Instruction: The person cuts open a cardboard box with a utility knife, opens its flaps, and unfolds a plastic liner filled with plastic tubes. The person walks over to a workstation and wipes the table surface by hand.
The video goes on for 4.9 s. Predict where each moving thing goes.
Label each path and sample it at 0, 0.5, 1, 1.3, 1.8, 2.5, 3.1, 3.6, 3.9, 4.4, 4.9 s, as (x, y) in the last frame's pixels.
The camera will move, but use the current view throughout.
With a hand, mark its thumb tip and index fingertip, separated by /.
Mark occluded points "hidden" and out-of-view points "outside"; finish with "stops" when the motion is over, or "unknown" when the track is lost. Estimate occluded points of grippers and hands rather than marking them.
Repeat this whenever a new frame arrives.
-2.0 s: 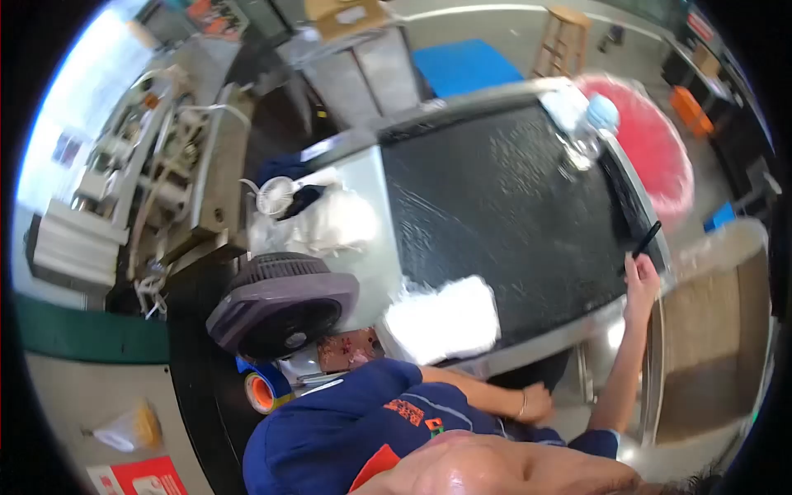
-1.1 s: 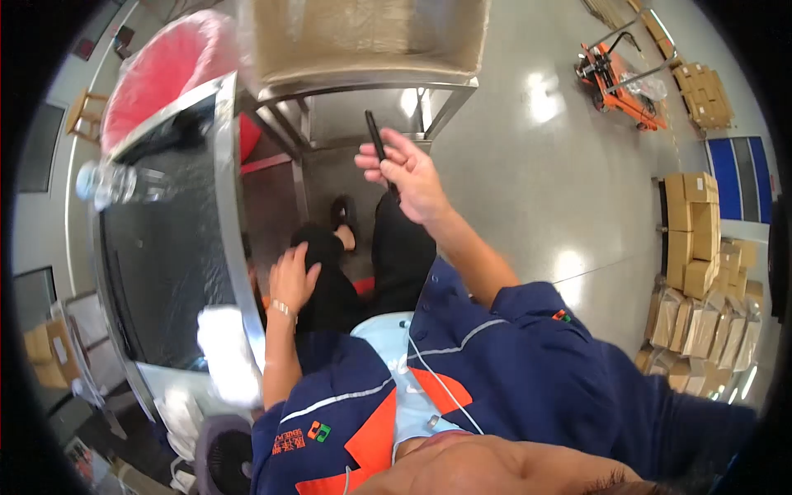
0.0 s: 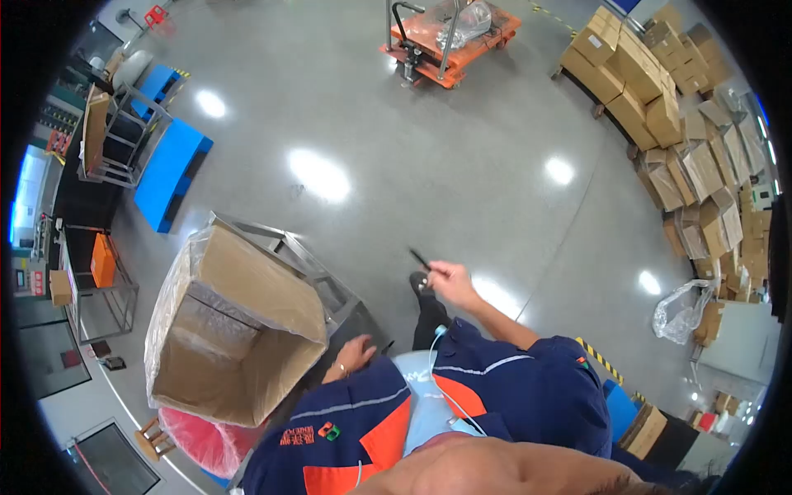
black utility knife: (423, 262) (385, 140) (257, 75) (213, 78) (146, 117) (97, 216) (82, 284) (94, 350) (104, 379) (127, 434) (152, 473)
left hand: (374, 347)/(369, 337) (305, 210)/(314, 205) (225, 112)/(236, 101) (179, 85)/(186, 70) (138, 86)/(142, 88) (64, 181)/(65, 178) (54, 256)/(56, 257) (61, 331)/(62, 330) (68, 371)/(69, 370) (90, 430)/(91, 430) (114, 466)/(115, 466)
right hand: (431, 276)/(424, 268) (386, 141)/(380, 141) (259, 76)/(256, 81) (216, 77)/(214, 82) (146, 117)/(147, 121) (98, 214)/(99, 216) (82, 284)/(84, 286) (92, 348)/(95, 348) (102, 377)/(105, 377) (124, 432)/(126, 431) (148, 472)/(151, 471)

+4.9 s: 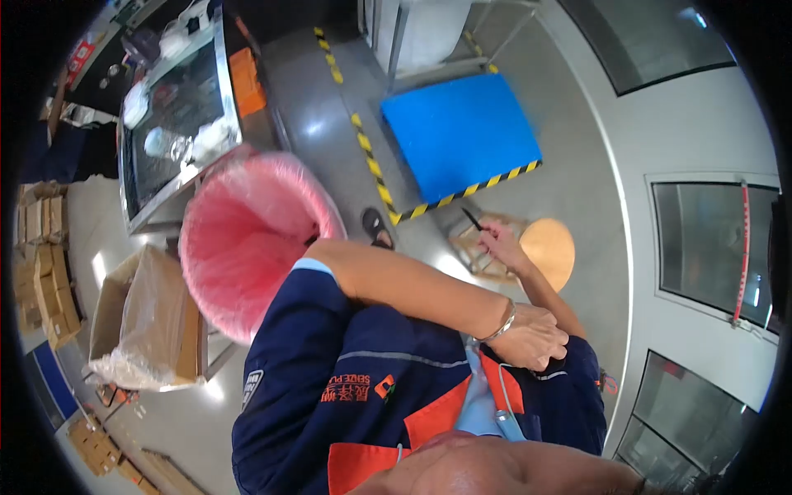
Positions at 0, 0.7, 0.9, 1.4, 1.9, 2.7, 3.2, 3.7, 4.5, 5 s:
black utility knife: (476, 224) (421, 52) (407, 12) outside outside outside outside outside outside outside
left hand: (526, 363)/(525, 355) (363, 28)/(370, 26) (346, 11)/(352, 11) outside outside outside outside outside outside outside
right hand: (480, 234)/(477, 228) (423, 53)/(418, 59) (406, 9)/(401, 14) outside outside outside outside outside outside outside

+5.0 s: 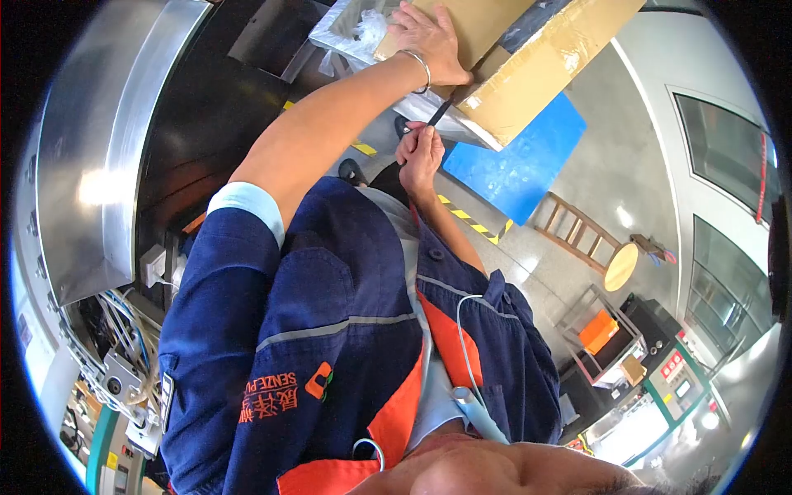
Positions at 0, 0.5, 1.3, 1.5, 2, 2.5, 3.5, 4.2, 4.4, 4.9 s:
black utility knife: (438, 115) (418, 110) (506, 151) (576, 96) outside hidden hidden hidden hidden hidden
long taped cardboard box: (510, 47) (510, 47) (510, 47) (510, 47) (510, 47) (510, 47) (510, 47) (510, 47) outside (584, 5)
left hand: (465, 72)/(431, 2) (469, 75)/(437, 4) (452, 67)/outside (454, 71)/outside (455, 70)/outside (454, 69)/outside (450, 64)/outside (566, 34)/outside (553, 45)/(538, 21) (538, 66)/(523, 21)
right hand: (431, 126)/(411, 128) (402, 117)/(385, 123) (514, 172)/(509, 169) (586, 112)/(583, 105) outside unknown

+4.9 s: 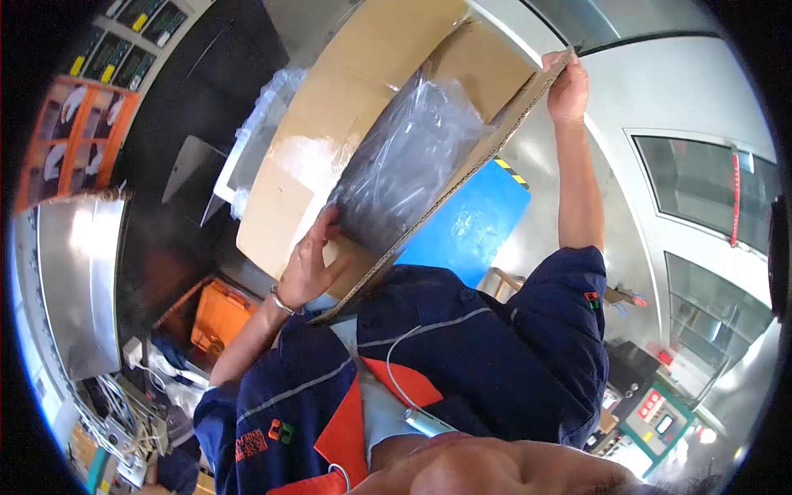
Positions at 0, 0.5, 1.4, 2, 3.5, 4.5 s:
black utility knife: (540, 42) (542, 54) (229, 356) (240, 430) hidden hidden
long taped cardboard box: (398, 161) (365, 161) (277, 350) stops
left hand: (347, 256)/(330, 208) (293, 245)/(269, 209) (268, 401)/(264, 388) (279, 432)/(276, 425) (308, 431)/(308, 431) (315, 435)/(320, 435)
right hand: (573, 57)/(555, 62) (555, 50)/(545, 50) (241, 364)/(228, 353) (245, 430)/(243, 429) (249, 394)/(248, 388) (256, 401)/(254, 394)

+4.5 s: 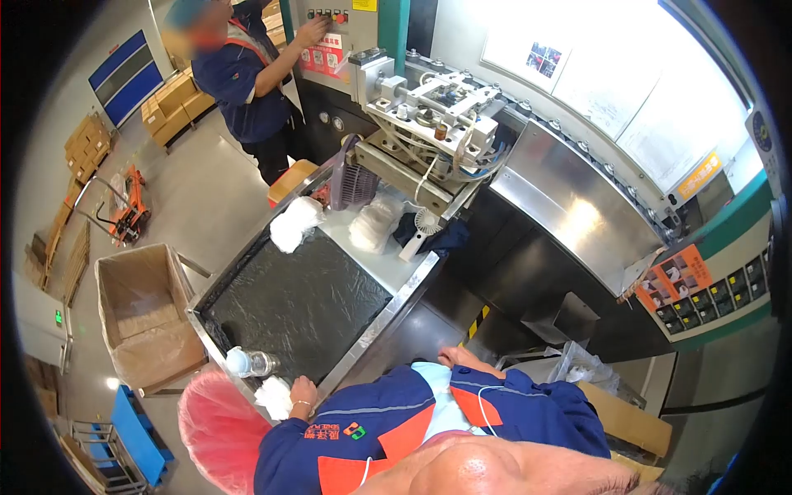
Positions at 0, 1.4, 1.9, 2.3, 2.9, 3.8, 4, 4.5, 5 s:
black utility knife: hidden hidden hidden hidden hidden hidden hidden (525, 401) (511, 392)
long taped cardboard box: (625, 433) (625, 433) (625, 433) (627, 440) (624, 443) (604, 429) stops
left hand: (310, 381)/(308, 385) (293, 376)/(293, 383) (297, 355)/(295, 363) (379, 335)/(374, 342) (554, 435)/(565, 439) (546, 436)/(554, 438) (531, 406)/(537, 400) (366, 380)/(365, 378) (326, 374)/(321, 379)
right hand: (440, 360)/(440, 356) (477, 418)/(477, 414) (566, 413)/(576, 402) (572, 429)/(586, 420) (570, 452)/(571, 452) (564, 449)/(572, 443) (570, 437)/(582, 424) (523, 399)/(520, 385) (510, 390)/(507, 378)

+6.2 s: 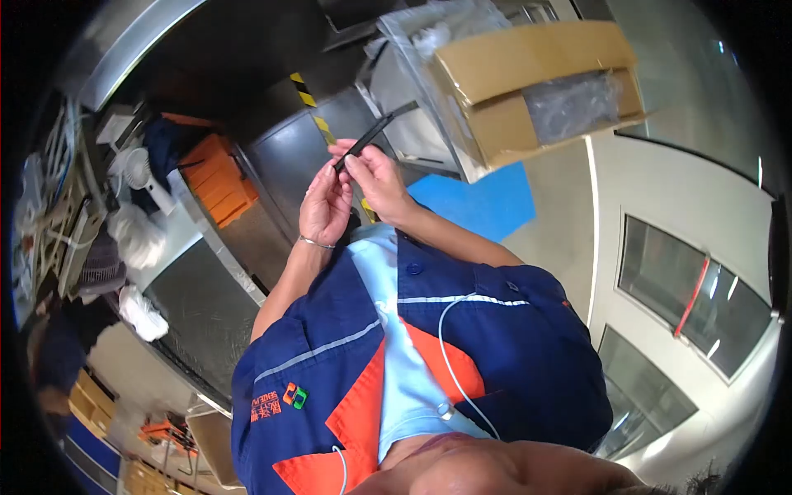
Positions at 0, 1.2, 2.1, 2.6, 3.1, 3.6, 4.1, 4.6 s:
black utility knife: (360, 145) (460, 96) (484, 111) (486, 109) (479, 110) (449, 168) (473, 158) (456, 171)
long taped cardboard box: (542, 94) (542, 94) (542, 94) (542, 94) (542, 94) (542, 94) (555, 107) (553, 111)
left hand: (324, 168)/(332, 160) (431, 81)/(430, 84) (421, 114)/(419, 126) (411, 107)/(410, 120) (443, 109)/(442, 109) (480, 146)/(502, 136) (539, 177)/(530, 159) (544, 195)/(535, 175)
right hand: (349, 159)/(338, 148) (479, 109)/(471, 93) (487, 111)/(460, 110) (489, 105)/(474, 94) (508, 117)/(492, 95) (444, 171)/(438, 171) (474, 154)/(461, 155) (453, 167)/(438, 165)

